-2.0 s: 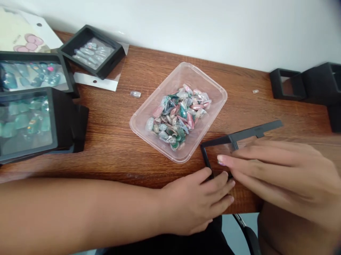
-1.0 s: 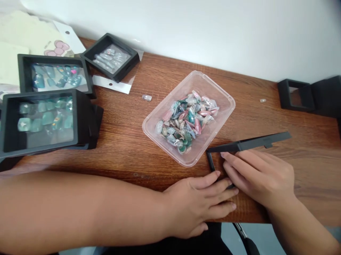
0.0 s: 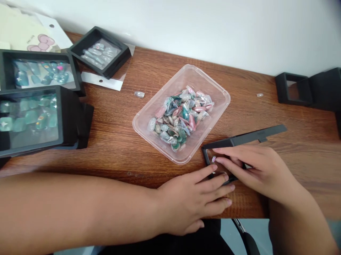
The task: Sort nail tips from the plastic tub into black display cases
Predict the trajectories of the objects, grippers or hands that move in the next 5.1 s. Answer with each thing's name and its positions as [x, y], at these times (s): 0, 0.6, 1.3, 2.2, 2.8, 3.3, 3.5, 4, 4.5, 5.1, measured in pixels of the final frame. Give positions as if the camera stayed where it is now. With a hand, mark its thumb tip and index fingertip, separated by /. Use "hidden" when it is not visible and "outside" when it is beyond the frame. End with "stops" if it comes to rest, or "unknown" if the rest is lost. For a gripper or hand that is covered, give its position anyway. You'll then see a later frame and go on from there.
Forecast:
small pink-purple nail tip: [214, 159] [213, 159] [215, 162] hidden hidden hidden hidden hidden [231, 134] [231, 134]
left hand: [206, 223]/[230, 203] [208, 226]/[230, 201] [205, 225]/[230, 201] [206, 225]/[231, 201] [206, 224]/[231, 199] [206, 218]/[228, 191] [208, 216]/[223, 186] [149, 247]/[152, 223] [157, 223]/[158, 200] [156, 201]/[156, 185]
right hand: [224, 159]/[215, 153] [220, 164]/[212, 158] [222, 165]/[217, 165] [214, 154]/[217, 158] [219, 139]/[221, 144] [218, 131]/[223, 120] unknown

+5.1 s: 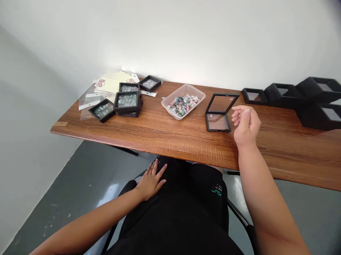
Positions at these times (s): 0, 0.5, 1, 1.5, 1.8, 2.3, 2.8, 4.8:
left hand: [164, 181]/[166, 168] [175, 192]/[180, 185] [272, 253]/[305, 247] unknown
right hand: [248, 110]/[231, 110] [234, 114]/[225, 111] [237, 114]/[226, 109] [237, 114]/[227, 108] [235, 113]/[226, 109] [226, 118]/[219, 112] [213, 125]/[207, 118] [178, 107]/[174, 107]

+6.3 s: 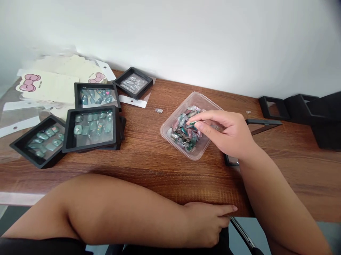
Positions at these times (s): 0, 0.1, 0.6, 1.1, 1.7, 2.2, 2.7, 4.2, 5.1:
dark green glitter nail tip: [192, 123] [194, 123] [192, 129] [206, 127] [273, 149] [242, 144] [239, 152] [235, 153] [232, 158]
left hand: [206, 229]/[197, 230] [206, 228]/[197, 230] [206, 229]/[200, 227] [208, 232]/[208, 234] [234, 202]/[235, 166] [234, 206]/[235, 173] [232, 213]/[239, 188] [230, 221]/[239, 192] [231, 216]/[246, 197]
right hand: [195, 125]/[188, 123] [196, 125]/[189, 122] [194, 134]/[197, 130] [208, 130]/[214, 130] [275, 152]/[281, 152] [244, 143]/[242, 142] [242, 151]/[241, 153] [239, 155]/[244, 160] unknown

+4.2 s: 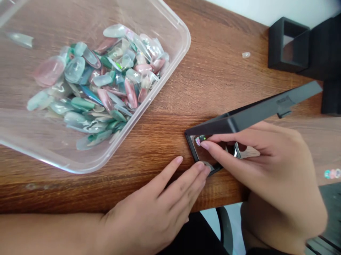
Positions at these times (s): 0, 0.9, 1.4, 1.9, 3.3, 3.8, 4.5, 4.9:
dark green glitter nail tip: [202, 138] [193, 150] stops
green nail tip: hidden hidden hidden hidden [166, 72] [222, 149] [206, 145] [205, 145]
left hand: [188, 218]/[204, 185] [189, 215]/[211, 188] [188, 211]/[211, 192] [188, 206]/[211, 190] [185, 210]/[210, 191] [190, 211]/[198, 184] [187, 211]/[197, 189] [188, 213]/[200, 190]

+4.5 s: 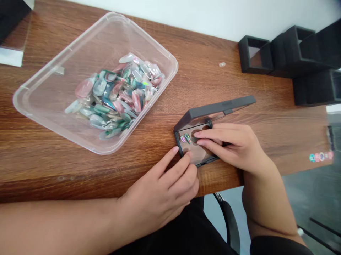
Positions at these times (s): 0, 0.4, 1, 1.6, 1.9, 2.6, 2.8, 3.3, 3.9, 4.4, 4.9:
green nail tip: [198, 139] [198, 139] [200, 134] [196, 137] [196, 133] [193, 139] [191, 139] [193, 143] stops
left hand: [188, 198]/[195, 177] [189, 200]/[198, 178] [189, 199]/[195, 178] [191, 197]/[200, 179] [189, 195]/[199, 178] [188, 195]/[200, 181] [187, 194]/[200, 181] [186, 196]/[200, 181] [174, 197]/[190, 181] [181, 207]/[204, 184] [165, 193]/[182, 171]
right hand: [200, 142]/[194, 137] [200, 143]/[203, 143] [205, 133]/[207, 136] [202, 140]/[199, 133] [200, 136]/[197, 136] [197, 139]/[191, 140] [196, 140]/[187, 141] unknown

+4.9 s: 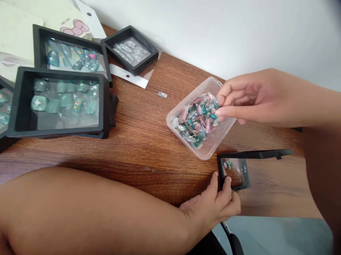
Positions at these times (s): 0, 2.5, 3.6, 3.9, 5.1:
long shiny green nail tip: [217, 106] [275, 191] [239, 159] [242, 160] [246, 163]
left hand: [208, 200]/[209, 186] [217, 206]/[231, 197] [220, 207]/[231, 197] [220, 207]/[230, 196] [224, 207]/[233, 198]
right hand: [215, 117]/[216, 110] [265, 190]/[284, 190] [244, 166]/[242, 160] [245, 172]/[241, 165] [243, 172]/[247, 164]

